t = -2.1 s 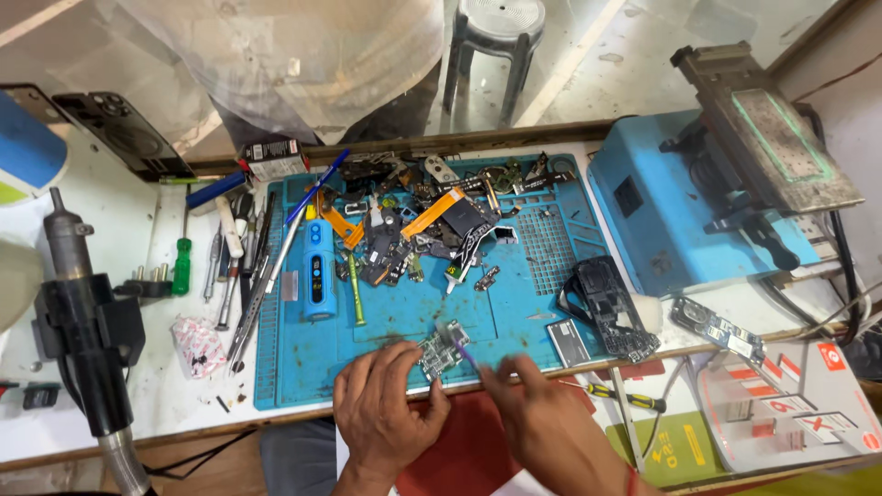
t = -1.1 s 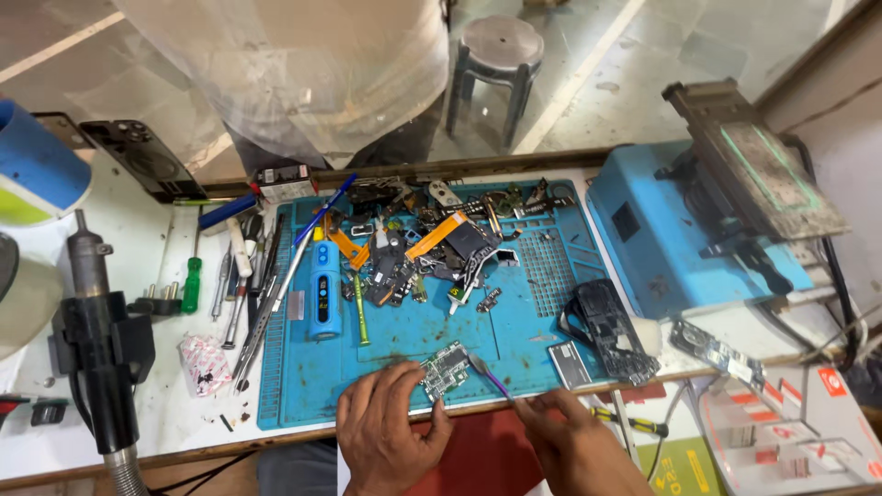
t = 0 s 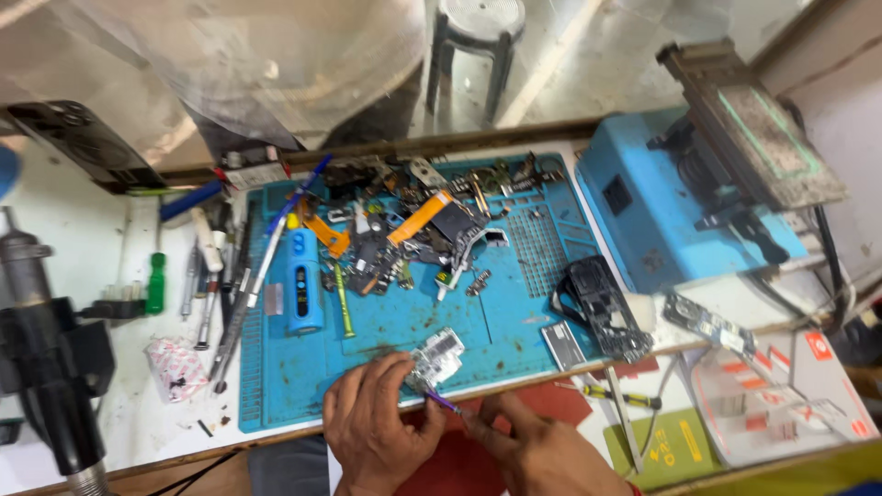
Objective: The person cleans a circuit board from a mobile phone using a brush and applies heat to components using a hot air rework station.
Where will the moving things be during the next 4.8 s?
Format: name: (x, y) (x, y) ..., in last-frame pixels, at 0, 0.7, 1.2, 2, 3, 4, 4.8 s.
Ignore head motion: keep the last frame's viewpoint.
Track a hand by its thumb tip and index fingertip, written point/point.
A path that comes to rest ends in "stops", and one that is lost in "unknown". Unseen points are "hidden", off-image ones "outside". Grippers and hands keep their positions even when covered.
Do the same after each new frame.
purple toothbrush: (441, 400) (442, 398) (448, 396) (460, 379) (479, 368) (496, 363) (473, 363)
left hand: (427, 388)/(405, 358) (429, 388)/(405, 360) (432, 389)/(408, 360) (429, 386)/(407, 392) (435, 386)/(409, 330) (442, 402)/(429, 382) (442, 403)/(430, 375)
right hand: (503, 426)/(468, 399) (503, 429)/(470, 399) (514, 454)/(482, 412) (519, 432)/(483, 393) (515, 403)/(490, 379) (530, 386)/(512, 370) (526, 401)/(493, 374)

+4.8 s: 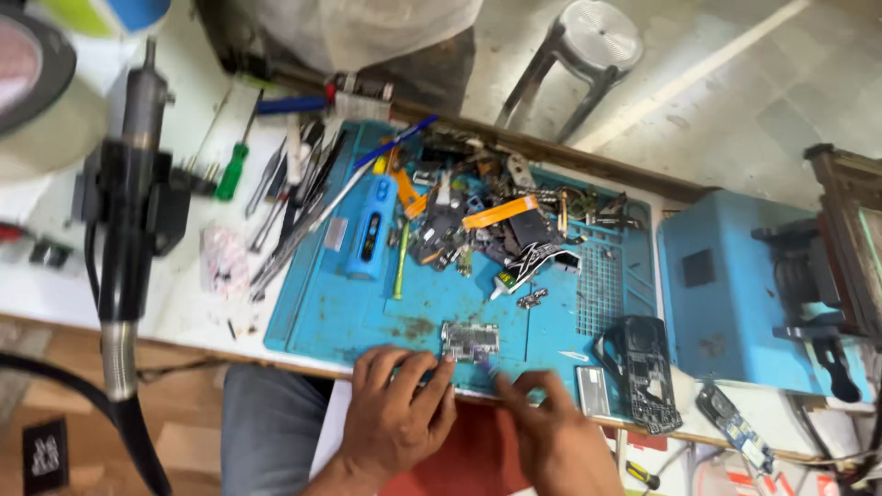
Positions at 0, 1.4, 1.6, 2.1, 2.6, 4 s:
purple toothbrush: (488, 366) (486, 376) (468, 367) (510, 360) (512, 356) (500, 371)
right hand: (528, 422)/(504, 384) (525, 419)/(501, 371) (516, 422)/(492, 371) (540, 421)/(522, 376) (528, 425)/(521, 387) (515, 430)/(504, 393)

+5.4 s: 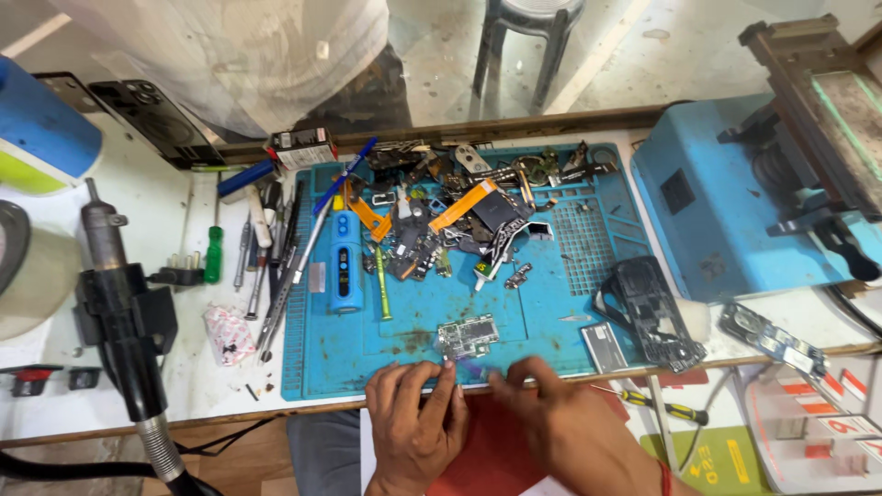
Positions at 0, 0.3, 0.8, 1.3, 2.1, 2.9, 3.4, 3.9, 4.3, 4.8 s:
purple toothbrush: (481, 372) (483, 356) (507, 341) (504, 339) (504, 341) (492, 358) (431, 366) (443, 363) (421, 345) (405, 351)
left hand: (458, 385)/(451, 362) (453, 386)/(446, 360) (451, 386)/(446, 362) (454, 389)/(450, 363) (453, 388)/(445, 364) (458, 391)/(448, 365) (428, 396)/(426, 367) (414, 399)/(422, 365) (406, 392)/(409, 356) (401, 392)/(402, 365)
right hand: (532, 403)/(494, 364) (535, 394)/(500, 355) (548, 405)/(521, 364) (543, 407)/(524, 375) (542, 398)/(519, 357) (524, 407)/(509, 373) (476, 417)/(479, 370) (486, 357)/(480, 313) stops

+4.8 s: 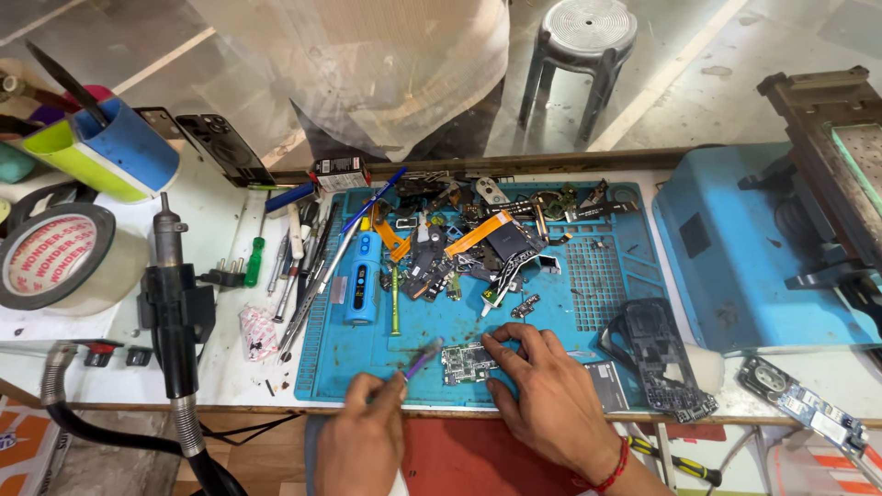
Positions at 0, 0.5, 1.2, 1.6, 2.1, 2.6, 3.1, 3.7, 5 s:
purple toothbrush: (415, 366) (442, 391) (441, 371) (461, 376) (460, 380) (442, 368) (456, 383) (437, 378) (455, 384)
left hand: (406, 405)/(411, 380) (420, 427)/(430, 396) (420, 422)/(431, 386) (435, 435)/(447, 391) (438, 445)/(449, 397) (420, 423)/(433, 379) (423, 437)/(437, 391) (419, 430)/(430, 389) (423, 434)/(439, 394)
right hand: (490, 386)/(482, 337) (489, 382)/(488, 334) (490, 383)/(494, 340) (489, 383)/(495, 340) (487, 383)/(493, 339) (490, 381)/(488, 334) (484, 375)/(487, 330) (487, 381)/(491, 338) (495, 369)/(493, 340)

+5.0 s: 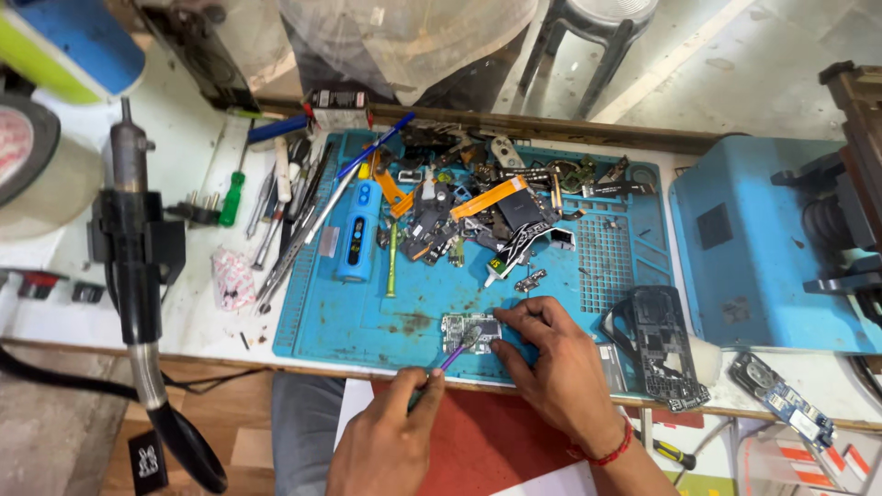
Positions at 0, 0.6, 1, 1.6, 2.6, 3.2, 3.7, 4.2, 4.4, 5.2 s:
purple toothbrush: (452, 357) (427, 342) (429, 344) (452, 357) (446, 363) (457, 371) (430, 351) (445, 366) (456, 362) (425, 349)
left hand: (413, 405)/(434, 365) (395, 404)/(418, 365) (400, 396)/(416, 356) (406, 399)/(433, 361) (410, 405)/(429, 368) (411, 410)/(438, 375) (401, 395)/(422, 357) (415, 410)/(437, 372) (417, 402)/(439, 365) (394, 414)/(418, 376)
right hand: (499, 346)/(499, 316) (489, 358)/(500, 314) (488, 360)/(498, 314) (494, 356)/(498, 314) (502, 349)/(496, 318) stops

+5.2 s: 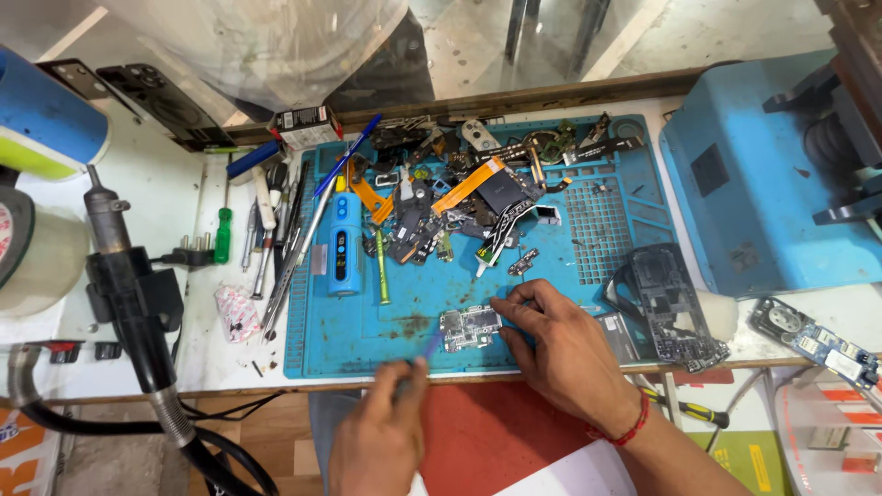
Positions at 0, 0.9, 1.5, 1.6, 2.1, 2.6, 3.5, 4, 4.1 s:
purple toothbrush: (430, 346) (437, 355) (433, 355) (425, 345) (434, 354) (462, 358) (471, 367) (533, 336) (528, 318)
left hand: (410, 413)/(427, 373) (422, 401)/(439, 366) (409, 404)/(424, 359) (409, 413)/(426, 364) (421, 407)/(431, 367) (431, 409)/(437, 366) (464, 390)/(487, 375) (467, 356)/(446, 314) (468, 354)/(450, 317)
right hand: (504, 336)/(493, 306) (503, 334)/(493, 304) (502, 336)/(491, 305) (501, 336)/(490, 306) (502, 333)/(490, 304) (506, 332)/(496, 304) (488, 435)/(486, 386) (565, 407)/(545, 353) (566, 397)/(545, 348)

